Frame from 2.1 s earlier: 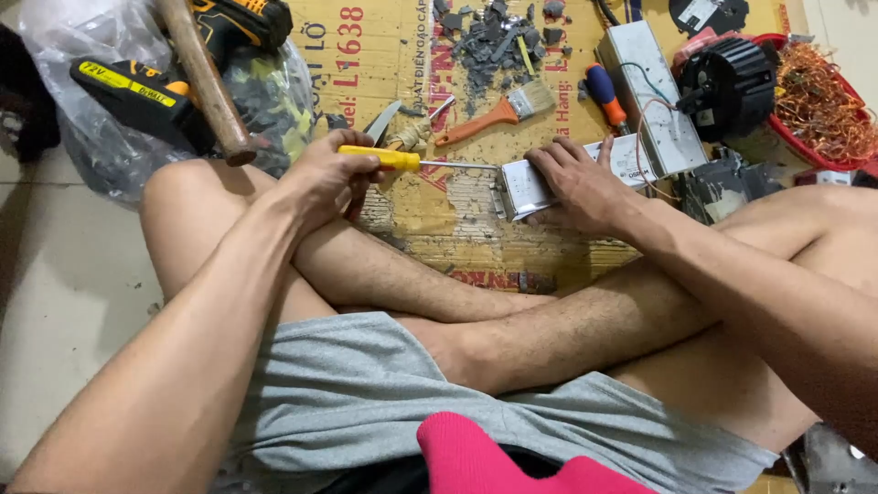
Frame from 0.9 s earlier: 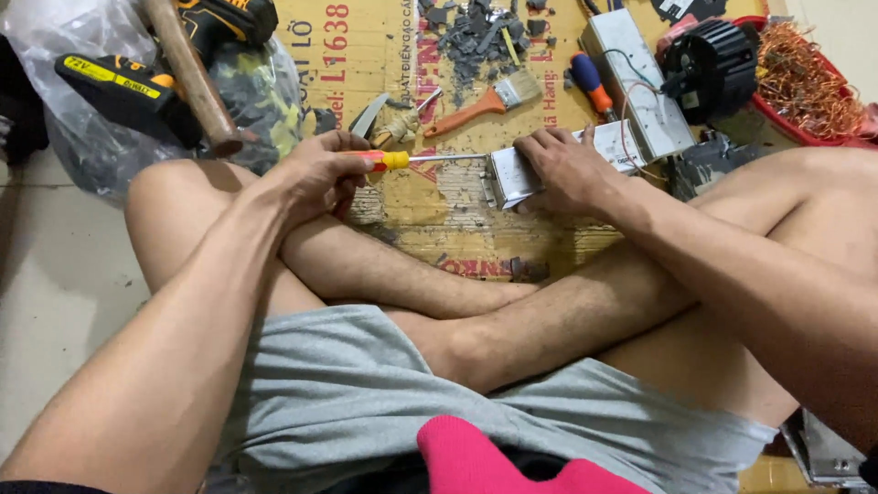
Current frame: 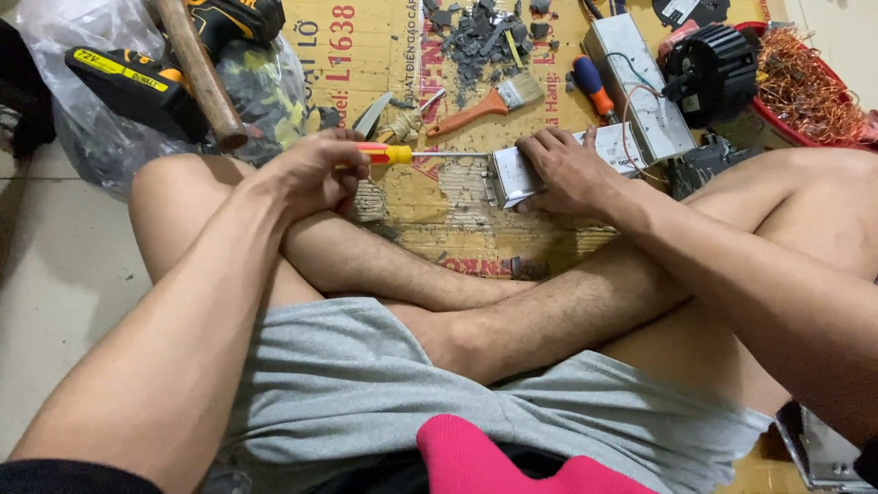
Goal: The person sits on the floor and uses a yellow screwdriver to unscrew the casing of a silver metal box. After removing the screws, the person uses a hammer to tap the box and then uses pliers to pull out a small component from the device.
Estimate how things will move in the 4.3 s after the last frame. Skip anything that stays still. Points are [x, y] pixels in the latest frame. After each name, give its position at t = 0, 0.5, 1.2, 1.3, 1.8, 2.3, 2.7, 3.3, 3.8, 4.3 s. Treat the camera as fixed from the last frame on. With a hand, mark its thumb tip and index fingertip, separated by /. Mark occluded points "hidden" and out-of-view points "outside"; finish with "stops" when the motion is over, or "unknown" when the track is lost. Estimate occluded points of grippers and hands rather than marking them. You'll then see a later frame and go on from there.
left hand: [368, 160]/[358, 139] [375, 144]/[359, 136] [374, 155]/[362, 146] [361, 137]/[358, 150] [359, 139]/[361, 166] [356, 139]/[360, 172] [369, 145]/[368, 144] [383, 154]/[375, 165] [388, 154]/[373, 177] [487, 171]/[489, 170]

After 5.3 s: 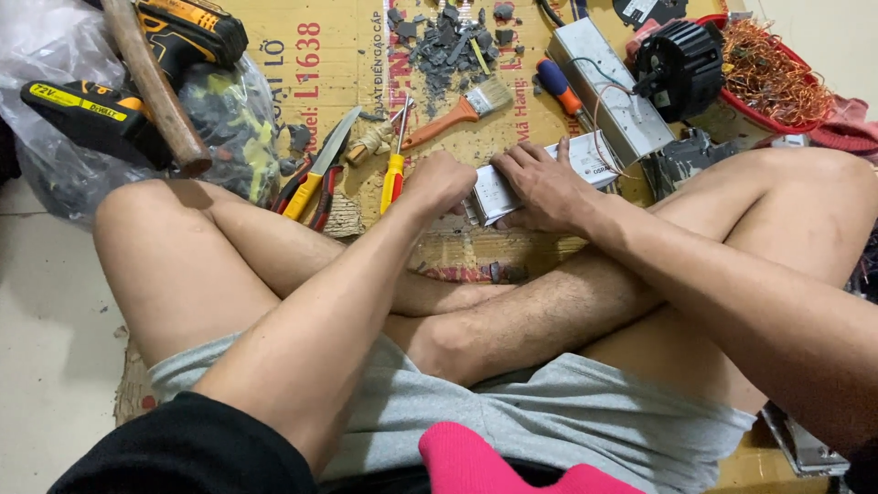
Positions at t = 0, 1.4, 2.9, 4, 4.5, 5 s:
yellow and red screwdriver: [397, 158] [384, 193] [389, 199] [390, 204] stops
left hand: [471, 185]/[463, 201] [377, 202]/[369, 193] [384, 210]/[376, 205] stops

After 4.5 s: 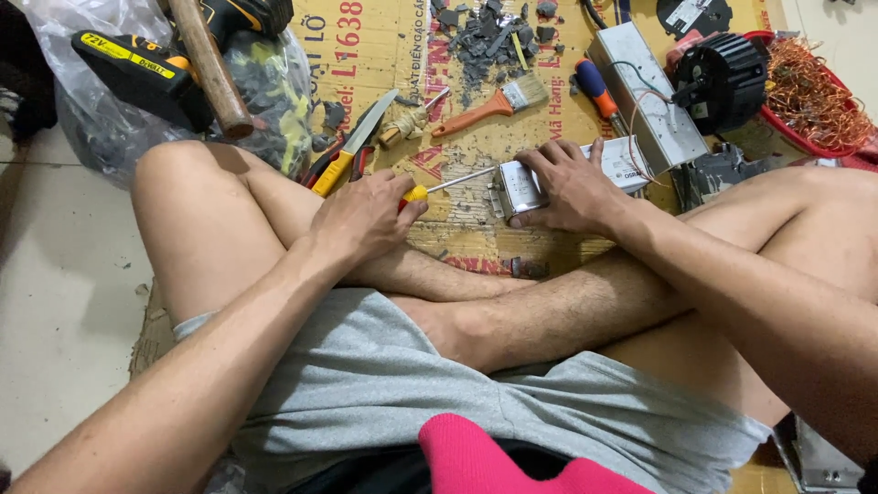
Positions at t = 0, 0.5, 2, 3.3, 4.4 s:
left hand: [418, 199]/[410, 192] [418, 199]/[408, 195] [413, 185]/[407, 185] [426, 202]/[407, 170] [421, 198]/[407, 178]

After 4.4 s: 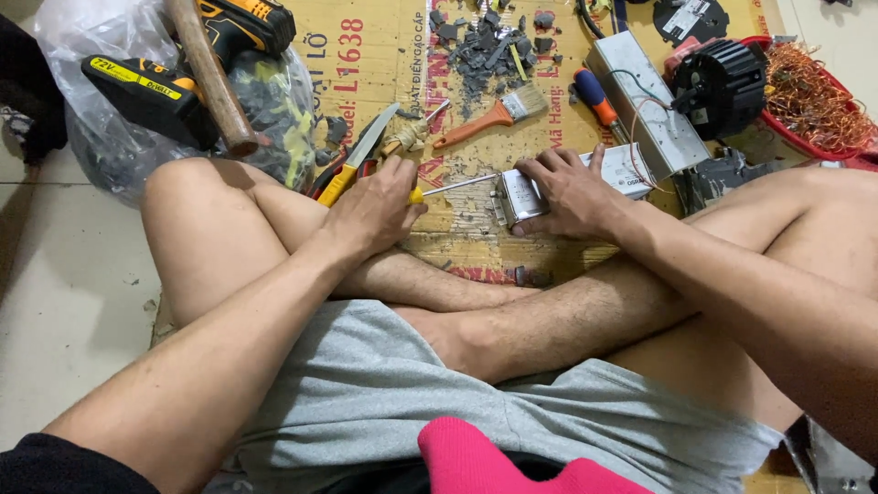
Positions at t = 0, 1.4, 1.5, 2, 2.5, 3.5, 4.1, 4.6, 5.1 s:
silver metal box with white label: [576, 184] [577, 183] [577, 182] [577, 182] [577, 182] [577, 182] [577, 162] stops
left hand: [422, 206]/[408, 186] [421, 193]/[402, 202] [422, 193]/[403, 202] [419, 194]/[403, 203] [422, 187]/[406, 197] [413, 206]/[410, 189] [421, 196]/[416, 191] stops
right hand: [514, 232]/[516, 168] [507, 179]/[509, 156] [503, 182]/[507, 160] [496, 172]/[499, 170] [487, 174]/[494, 172] [558, 213]/[546, 135] [509, 194]/[523, 136] stops

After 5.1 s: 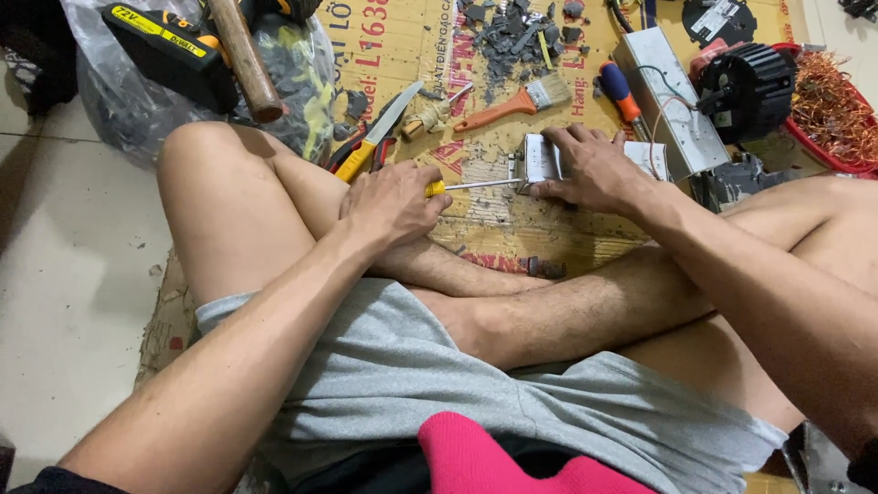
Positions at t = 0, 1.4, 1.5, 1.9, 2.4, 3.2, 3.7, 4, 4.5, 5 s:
yellow and red screwdriver: [442, 188] [452, 198] [450, 194] [457, 190] [449, 193] [479, 215] [478, 219] [486, 221] [541, 241] [566, 252]
silver metal box with white label: [595, 165] [602, 168] [599, 167] [601, 169] [597, 166] [609, 165] [587, 146] [591, 137] [602, 149] [600, 152]
left hand: [443, 193]/[435, 186] [438, 221]/[439, 197] [446, 211]/[445, 191] [463, 200]/[433, 205] [446, 206]/[447, 187] [482, 233]/[462, 238] [478, 230]/[478, 220] [480, 234]/[482, 218] [540, 254]/[545, 245] [565, 240]/[585, 253]
right hand: [526, 191]/[544, 135] [534, 208]/[546, 143] [532, 204]/[545, 143] [536, 214]/[541, 148] [531, 209]/[541, 146] [555, 197]/[584, 149] [586, 137]/[594, 165] [600, 151]/[576, 152] [613, 129]/[591, 156] [610, 140]/[591, 162]

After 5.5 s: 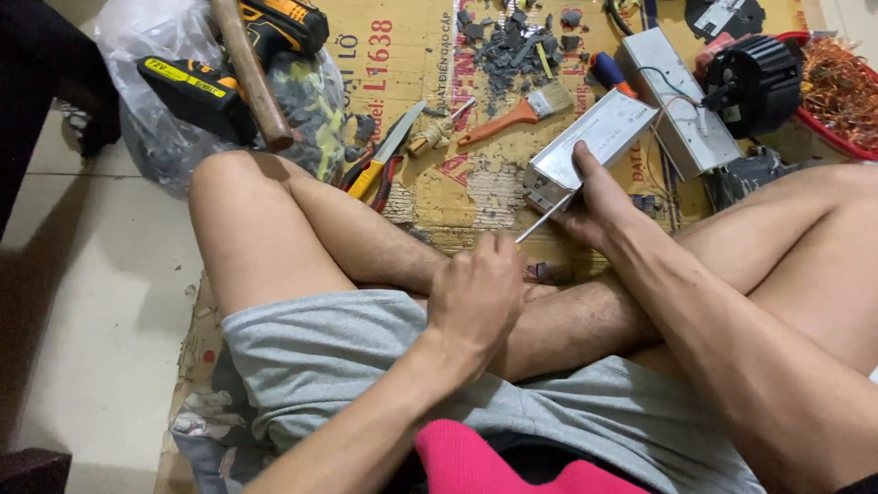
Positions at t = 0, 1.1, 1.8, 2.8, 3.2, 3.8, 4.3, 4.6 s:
yellow and red screwdriver: [516, 243] [533, 263] [513, 253] [511, 256] stops
left hand: [517, 262]/[504, 248] [528, 259]/[524, 275] [519, 267]/[492, 266] [519, 269]/[502, 279] [521, 269]/[497, 279] [511, 257]/[504, 290] stops
right hand: [585, 141]/[574, 164] [584, 141]/[568, 164] [582, 141]/[568, 166] [581, 140]/[564, 160] [580, 141]/[566, 160] [581, 145]/[559, 166] stops

